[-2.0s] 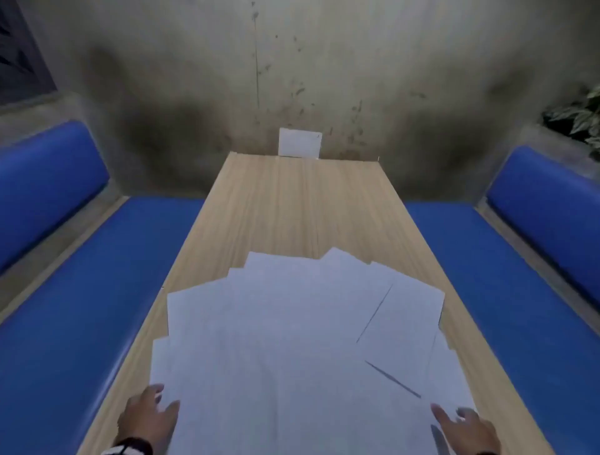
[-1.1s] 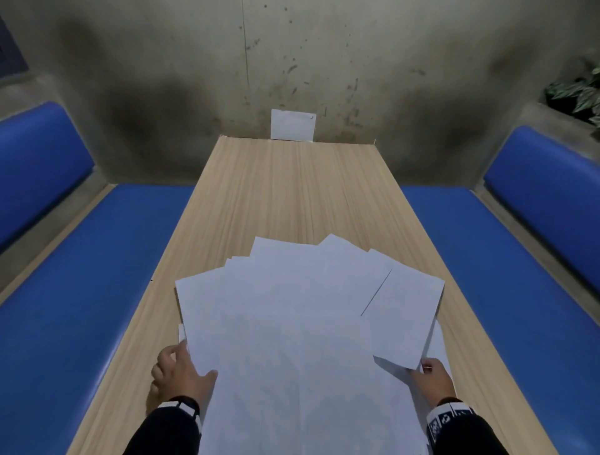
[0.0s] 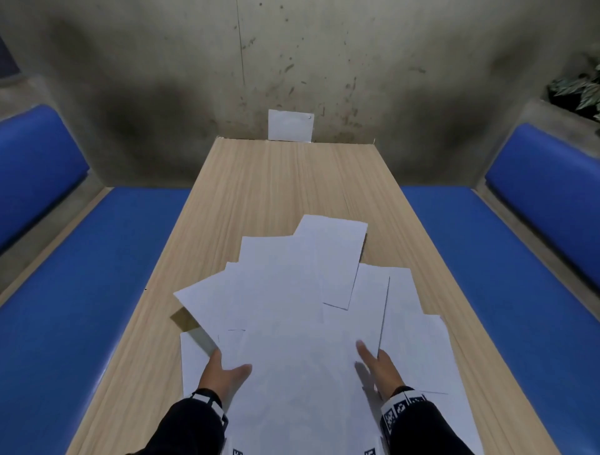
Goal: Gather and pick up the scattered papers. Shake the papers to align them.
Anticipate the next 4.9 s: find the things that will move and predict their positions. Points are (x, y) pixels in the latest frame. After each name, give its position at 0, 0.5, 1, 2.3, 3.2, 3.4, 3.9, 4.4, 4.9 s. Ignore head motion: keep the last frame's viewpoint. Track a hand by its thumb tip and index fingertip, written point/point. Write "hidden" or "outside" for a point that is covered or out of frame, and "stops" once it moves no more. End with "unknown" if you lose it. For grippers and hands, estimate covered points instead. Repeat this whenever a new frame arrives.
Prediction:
stack of white paper sheets: (300, 338) (282, 327) (279, 329) (302, 335) (307, 343) (305, 336) (291, 283) (289, 225) (285, 232)
left hand: (251, 363)/(222, 347) (245, 369)/(227, 355) (244, 367)/(235, 354) (262, 374)/(257, 359) (263, 376)/(253, 360) (258, 380)/(253, 370) (247, 351)/(243, 351) (227, 295)/(221, 298) (247, 299)/(226, 314)
right hand: (358, 352)/(364, 353) (339, 294)/(353, 300) (342, 313)/(345, 318) (360, 362)/(365, 359) (351, 370)/(359, 361) (350, 378)/(353, 372) (348, 357)/(337, 334) (344, 288)/(350, 284) (353, 300)/(347, 276)

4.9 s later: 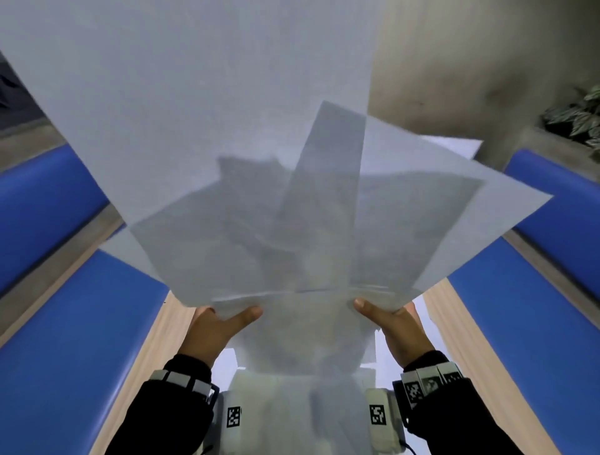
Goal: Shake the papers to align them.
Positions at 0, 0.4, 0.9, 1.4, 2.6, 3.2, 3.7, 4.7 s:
stack of white paper sheets: (295, 244) (306, 272) (306, 284) (306, 295) (309, 281) (303, 317) (304, 320) (309, 375)
left hand: (262, 302)/(242, 317) (263, 276)/(255, 289) unknown
right hand: (355, 302)/(351, 284) (352, 284)/(356, 271) unknown

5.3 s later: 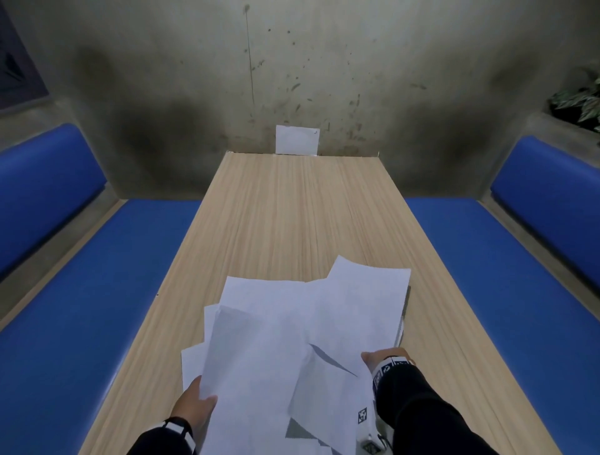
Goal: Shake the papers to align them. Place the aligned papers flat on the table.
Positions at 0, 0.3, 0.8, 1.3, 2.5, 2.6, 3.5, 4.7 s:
stack of white paper sheets: (298, 361) (297, 363) (354, 320) (288, 338) (266, 335) (251, 346) (289, 377) (289, 308)
left hand: (213, 397)/(213, 379) (212, 398)/(213, 381) (215, 394)/(217, 378) (229, 328)/(243, 332) (215, 340)/(216, 333) (199, 347)/(198, 334) (241, 376)/(212, 369) (241, 323)/(233, 284)
right hand: (356, 354)/(372, 367) (368, 350)/(378, 359) (439, 285)/(438, 281) (327, 367)/(331, 344) (312, 353)/(315, 327) (336, 356)/(348, 335) (330, 382)/(334, 380) (327, 321)/(330, 300)

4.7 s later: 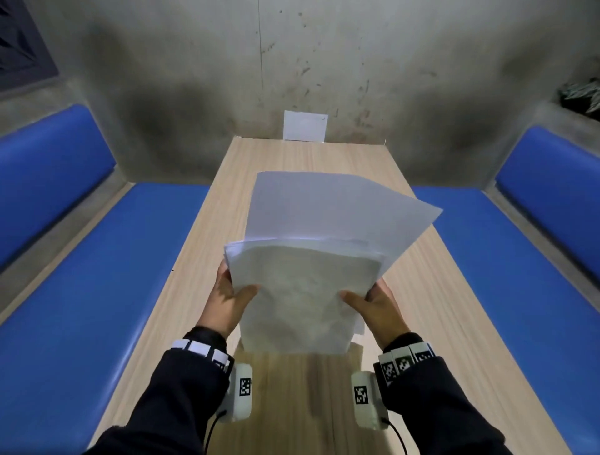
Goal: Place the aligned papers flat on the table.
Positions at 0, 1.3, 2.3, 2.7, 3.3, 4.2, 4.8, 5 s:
stack of white paper sheets: (305, 277) (308, 283) (310, 304) (310, 316) (312, 301) (321, 281) (315, 294) (315, 298)
left hand: (262, 287)/(252, 254) (294, 253)/(297, 253) (247, 314)/(242, 300) (250, 313)/(238, 301) (250, 310)/(233, 295) (272, 255)/(272, 245) (281, 292)/(272, 272) (279, 307)/(269, 285)
right hand: (339, 291)/(342, 271) (346, 265)/(343, 259) (360, 324)/(365, 309) (370, 319)/(380, 295) (369, 317)/(376, 297) (361, 276)/(368, 245) (348, 301)/(354, 287) (348, 309)/(351, 293)

